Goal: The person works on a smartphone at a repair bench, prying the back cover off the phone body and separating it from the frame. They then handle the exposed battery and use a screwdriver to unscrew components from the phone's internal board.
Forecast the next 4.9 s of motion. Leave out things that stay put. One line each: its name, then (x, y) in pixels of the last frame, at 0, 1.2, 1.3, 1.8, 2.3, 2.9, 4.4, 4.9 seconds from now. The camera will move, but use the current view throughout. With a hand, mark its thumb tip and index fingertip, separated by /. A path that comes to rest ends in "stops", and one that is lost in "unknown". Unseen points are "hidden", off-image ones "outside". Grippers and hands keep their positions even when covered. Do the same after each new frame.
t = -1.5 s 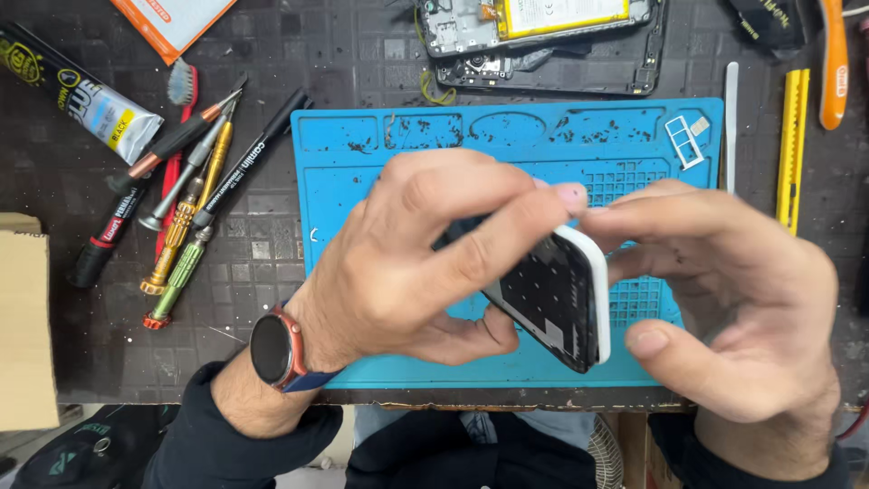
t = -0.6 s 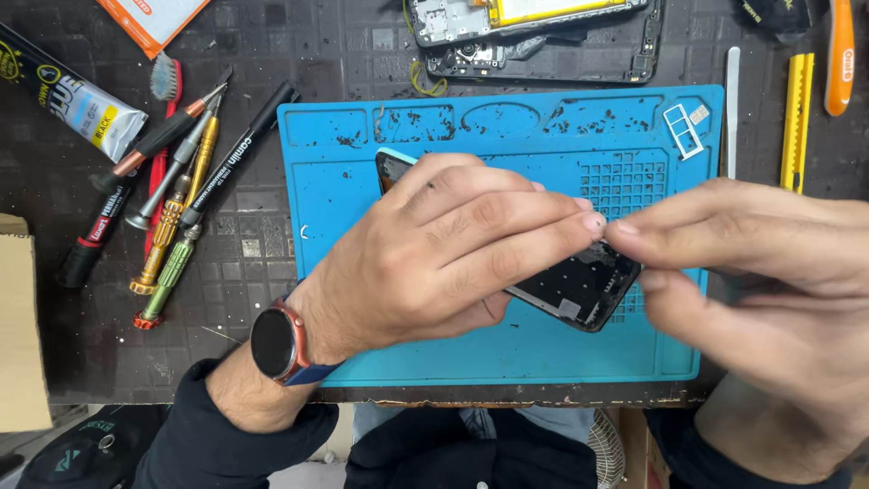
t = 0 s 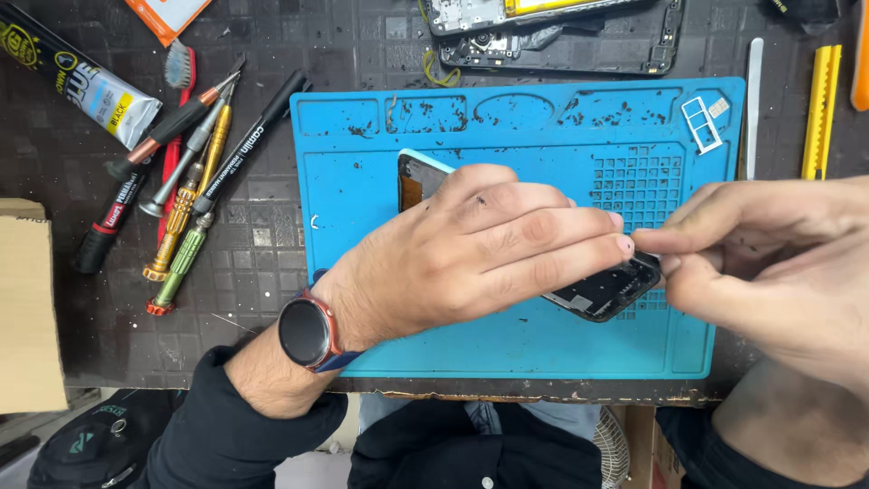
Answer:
black phone body with battery: (543, 258) (522, 204) (519, 201) hidden hidden (494, 214) (499, 204) (504, 209)
mint green phone back cover: (523, 211) (553, 210) (556, 214) (522, 208) (523, 204) (512, 194) (525, 185) (529, 183)
left hand: (560, 251)/(627, 228) (558, 281)/(600, 290) (556, 283)/(605, 291) (484, 193)/(424, 46) (489, 172)/(460, 71) (486, 184)/(450, 107) (480, 160)/(457, 74) (476, 157)/(454, 67)
right hand: (667, 261)/(647, 245) (582, 343)/(567, 218) (573, 349)/(558, 228) (528, 335)/(580, 202) (529, 316)/(571, 189) (552, 306)/(572, 181) (581, 288)/(552, 176) (591, 286)/(550, 183)

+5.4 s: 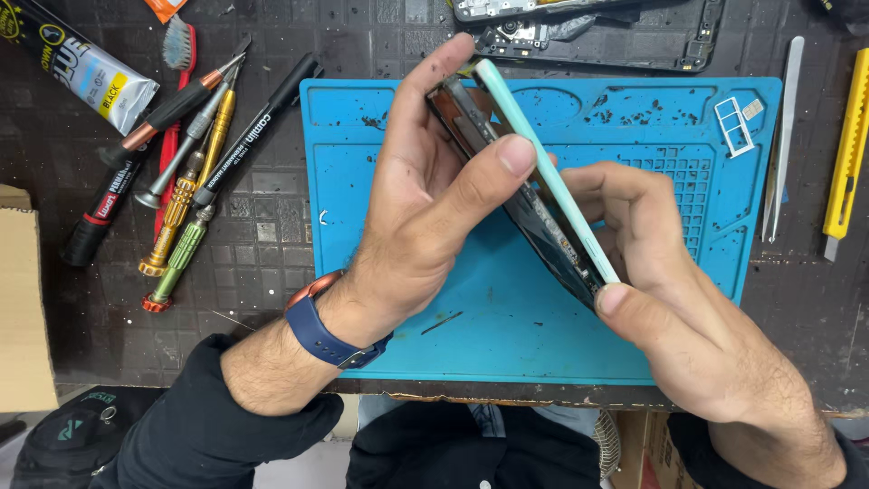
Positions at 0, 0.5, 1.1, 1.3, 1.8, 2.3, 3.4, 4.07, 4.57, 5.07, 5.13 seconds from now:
black phone body with battery: (521, 204) (523, 182) (534, 183) (538, 182) (537, 179) (528, 183) (497, 205) (493, 207) (452, 207) (349, 162) (348, 161)
mint green phone back cover: (551, 179) (553, 167) (578, 170) (586, 168) (572, 161) (556, 176) (566, 170) (671, 162) (664, 164) (597, 197) (595, 194)
left hand: (509, 162)/(467, 55) (556, 220)/(425, 51) (557, 221)/(424, 61) (556, 234)/(424, 62) (561, 231)/(451, 65) (587, 251)/(453, 63) (574, 265)/(453, 99) (546, 244)/(446, 85) (482, 179)/(393, 68) (297, 109)/(307, 91) (291, 110)/(301, 92)
right hand: (603, 294)/(576, 179) (610, 286)/(580, 177) (625, 288)/(581, 175) (625, 290)/(584, 174) (634, 267)/(583, 178) (643, 250)/(585, 182) (667, 265)/(614, 177) (831, 170)/(630, 168) (784, 190)/(668, 134) (681, 199)/(648, 149) (692, 194)/(661, 147)

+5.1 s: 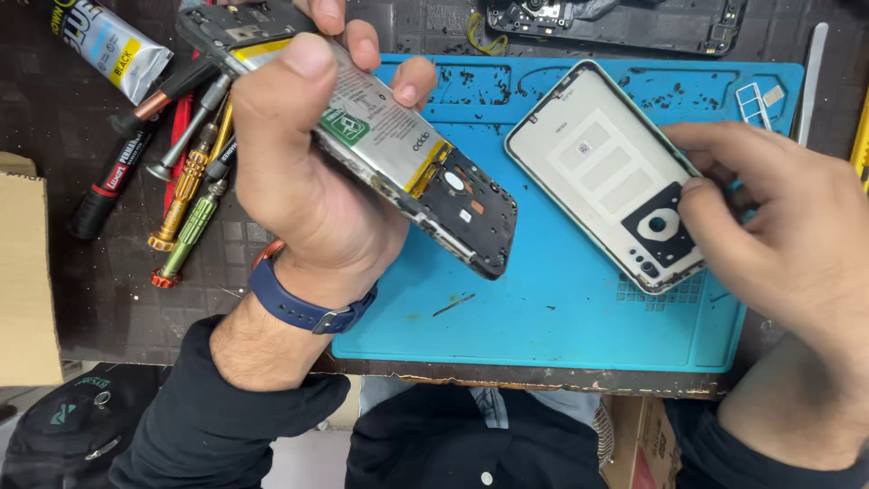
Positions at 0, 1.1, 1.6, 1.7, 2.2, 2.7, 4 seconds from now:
black phone body with battery: (367, 136) (354, 140) (353, 141) (354, 144) (351, 140) (346, 135) (439, 181)
mint green phone back cover: (614, 177) hidden outside stops
thin black strip: (454, 304) (454, 304) (454, 304) (454, 304) (454, 304) (446, 303) outside
left hand: (312, 80)/(322, 63) (291, 77)/(259, 12) (290, 75)/(257, 13) (292, 74)/(260, 14) (289, 70)/(257, 9) (276, 69)/(254, 13) (367, 118)/(397, 36)

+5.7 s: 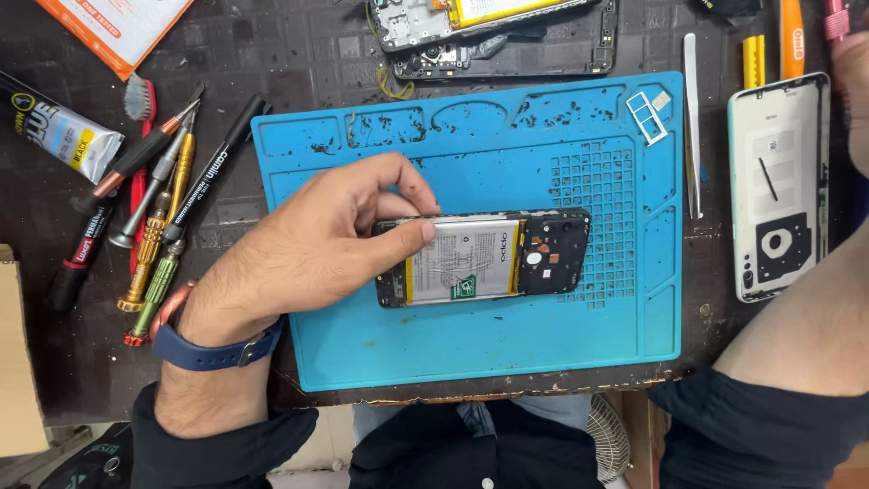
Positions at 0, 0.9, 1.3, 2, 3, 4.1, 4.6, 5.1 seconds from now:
pink-red precision screwdriver: (839, 30) (745, 93) (679, 137) (602, 187) (610, 206) (623, 204) (625, 212) (601, 218)
left hand: (433, 231)/(433, 218) (433, 210)/(395, 217) (486, 293)/(451, 217) (476, 312)/(493, 209) stops

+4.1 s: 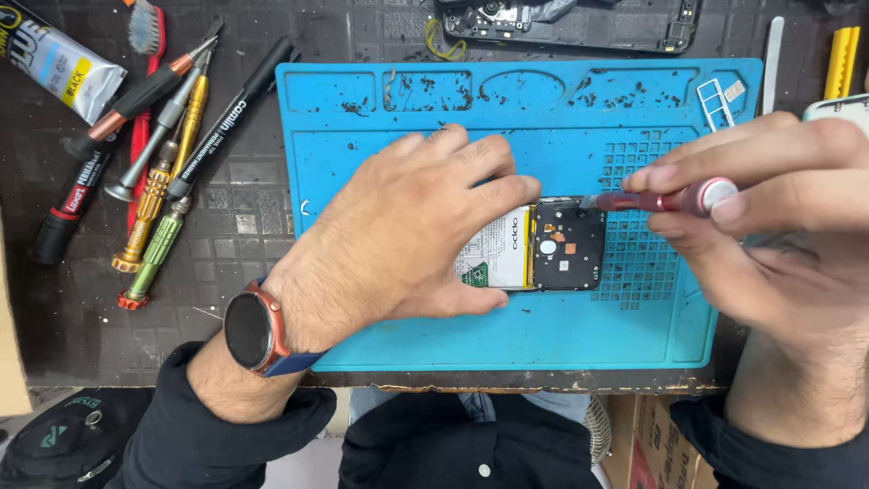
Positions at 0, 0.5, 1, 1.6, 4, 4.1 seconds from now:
pink-red precision screwdriver: (661, 201) (662, 210) (638, 214) (645, 200) stops
left hand: (495, 297)/(531, 191) (495, 298)/(529, 190) (496, 300)/(532, 193) (493, 296)/(531, 192) (583, 486)/(578, 468) (579, 462)/(566, 439)
right hand: (656, 202)/(722, 205) (640, 215)/(718, 215) (643, 226)/(666, 222) (620, 209)/(681, 188) (613, 228)/(688, 204) (622, 220)/(685, 202)

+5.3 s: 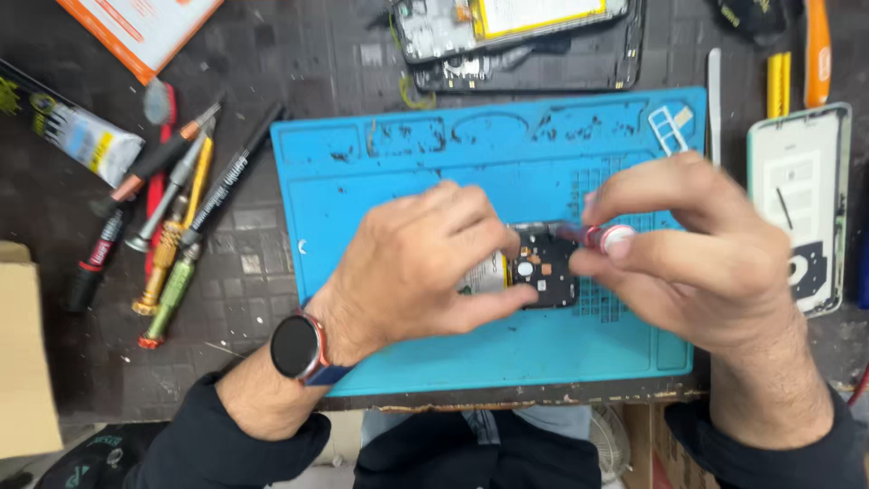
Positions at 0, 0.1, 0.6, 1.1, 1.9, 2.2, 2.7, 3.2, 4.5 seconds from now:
pink-red precision screwdriver: (595, 238) (596, 237) (610, 220) (603, 220) (593, 220) (585, 226) (582, 240) (558, 255) (556, 247)
left hand: (523, 295)/(498, 252) (525, 296)/(499, 251) (519, 319)/(532, 225) (520, 319)/(529, 227) (508, 232)/(497, 218) (507, 230)/(501, 218) (508, 233)/(505, 217) (509, 239)/(510, 219) (501, 237)/(504, 219)
right hand: (569, 257)/(608, 237) (582, 246)/(618, 233) (612, 239)/(635, 222) (598, 228)/(638, 205) (606, 226)/(667, 179) (580, 242)/(624, 201) (554, 251)/(615, 229) (532, 270)/(577, 255) (550, 262)/(581, 236)

